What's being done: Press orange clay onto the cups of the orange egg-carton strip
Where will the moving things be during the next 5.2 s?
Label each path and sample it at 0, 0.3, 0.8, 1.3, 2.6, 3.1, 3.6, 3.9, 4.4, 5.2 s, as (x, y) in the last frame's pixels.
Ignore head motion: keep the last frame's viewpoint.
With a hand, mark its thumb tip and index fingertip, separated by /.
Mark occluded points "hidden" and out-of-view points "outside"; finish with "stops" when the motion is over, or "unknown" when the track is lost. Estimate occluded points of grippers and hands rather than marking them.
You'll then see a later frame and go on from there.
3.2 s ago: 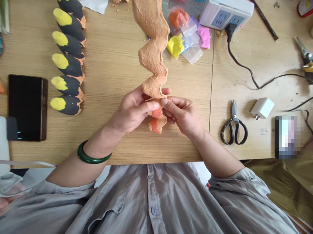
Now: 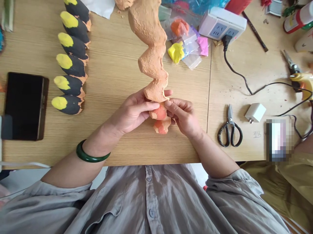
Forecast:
orange egg-carton strip: (153, 67) (150, 71) (152, 71) (156, 70) (161, 71) (164, 72) (163, 73) (163, 71) (166, 65) (164, 61)
left hand: (163, 106)/(167, 90) (163, 108)/(166, 88) (165, 113)/(168, 93) (161, 103)/(164, 98) (169, 109)/(167, 92) (172, 114)/(171, 90) (170, 115)/(168, 94) (170, 113)/(167, 91) (162, 101)/(162, 92) (160, 101)/(164, 96)
right hand: (159, 95)/(173, 116) (157, 97)/(171, 119) (160, 97)/(172, 118) (161, 93)/(174, 111) (161, 87)/(172, 112) (164, 85)/(173, 109) (161, 90)/(168, 110) (162, 91)/(169, 110) (162, 93)/(171, 111) (167, 97)/(176, 109)

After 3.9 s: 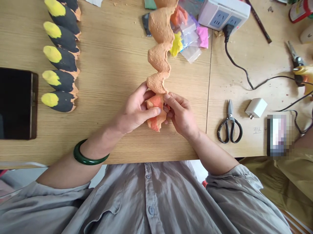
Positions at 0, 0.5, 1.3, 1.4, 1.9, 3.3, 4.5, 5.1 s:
orange egg-carton strip: (159, 63) (162, 56) (160, 50) (159, 51) (138, 52) (140, 72) stops
small piece of orange clay: hidden hidden hidden hidden (177, 86) (164, 93) (159, 96) (158, 95)
left hand: (168, 109)/(165, 86) (159, 96)/(159, 86) (157, 96)/(162, 91) (158, 96)/(165, 88) (156, 89)/(150, 85) (142, 86)/(140, 83) (162, 95)/(161, 102) (162, 102)/(162, 88)
right hand: (158, 85)/(167, 106) (159, 87)/(169, 108) (164, 91)/(174, 104) (165, 90)/(174, 102) (172, 87)/(176, 82) (159, 92)/(162, 92) (156, 92)/(161, 107) (158, 93)/(160, 105)

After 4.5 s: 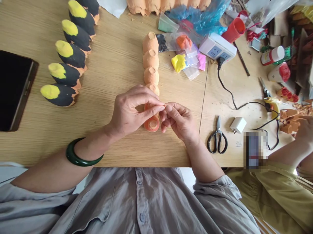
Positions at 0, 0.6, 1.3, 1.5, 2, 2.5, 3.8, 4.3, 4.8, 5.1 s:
small piece of orange clay: (164, 105) (164, 103) (164, 103) (165, 103) (164, 104) (163, 104) (156, 92) (161, 110) (157, 114) (157, 111)
left hand: (167, 104)/(166, 109) (166, 110)/(169, 98) (167, 109)/(168, 100) (164, 105)/(166, 106) (167, 107)/(166, 105) (167, 108)/(167, 106) (158, 99)/(155, 92) (161, 101)/(164, 108) (159, 109)/(158, 117) (137, 106)/(140, 97)
right hand: (165, 101)/(163, 114) (165, 102)/(162, 112) (166, 101)/(163, 113) (165, 103)/(160, 111) (166, 102)/(163, 113) (165, 102)/(163, 111) (166, 96)/(168, 100) (158, 116)/(160, 109) (154, 118)/(158, 115) (153, 109)/(160, 110)

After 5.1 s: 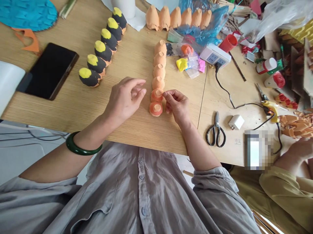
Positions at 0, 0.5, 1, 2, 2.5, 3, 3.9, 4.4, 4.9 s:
orange egg-carton strip: (158, 77) (163, 75) (167, 71) (165, 70) (164, 70) (164, 69) (162, 67) (165, 69) (167, 71)
small piece of orange clay: (163, 94) (168, 92) (173, 89) (168, 92) (167, 91) (170, 94) hidden hidden hidden
left hand: (146, 92)/(149, 86) (158, 97)/(157, 94) (172, 91)/(165, 91) (169, 89)/(166, 93) (172, 89)/(166, 93) (171, 85)/(163, 93) (167, 88)/(166, 90) (168, 88)/(163, 90) (172, 85)/(164, 91)
right hand: (160, 88)/(165, 97) (168, 83)/(171, 94) (173, 88)/(172, 94) (170, 93)/(168, 96) (169, 92)/(167, 94) (173, 91)/(169, 98) (167, 85)/(171, 100) (174, 83)/(168, 84) (174, 89)/(168, 81)

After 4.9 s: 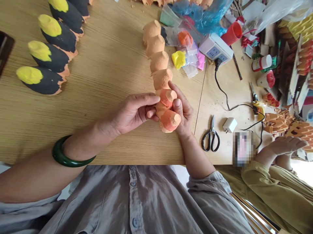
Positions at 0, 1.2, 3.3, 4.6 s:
orange egg-carton strip: (161, 73) (162, 75) (166, 77) (163, 75)
left hand: (170, 99)/(159, 104) (167, 110)/(160, 107) (163, 112)/(148, 111) (172, 108)/(159, 109)
right hand: (171, 98)/(163, 84) (171, 98)/(160, 89) (166, 106)/(156, 92) (177, 92)/(162, 107)

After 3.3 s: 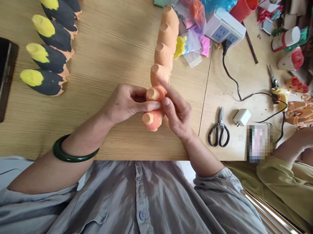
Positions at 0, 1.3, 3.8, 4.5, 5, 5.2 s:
orange egg-carton strip: (162, 67) (159, 65) (150, 62) (155, 61) (160, 62) (166, 63)
left hand: (162, 106)/(148, 106) (170, 100)/(159, 104) (163, 95)/(160, 97) (163, 97)/(165, 97) (165, 99)/(164, 101) (166, 100)/(159, 91)
right hand: (163, 98)/(153, 85) (177, 84)/(163, 101) unknown

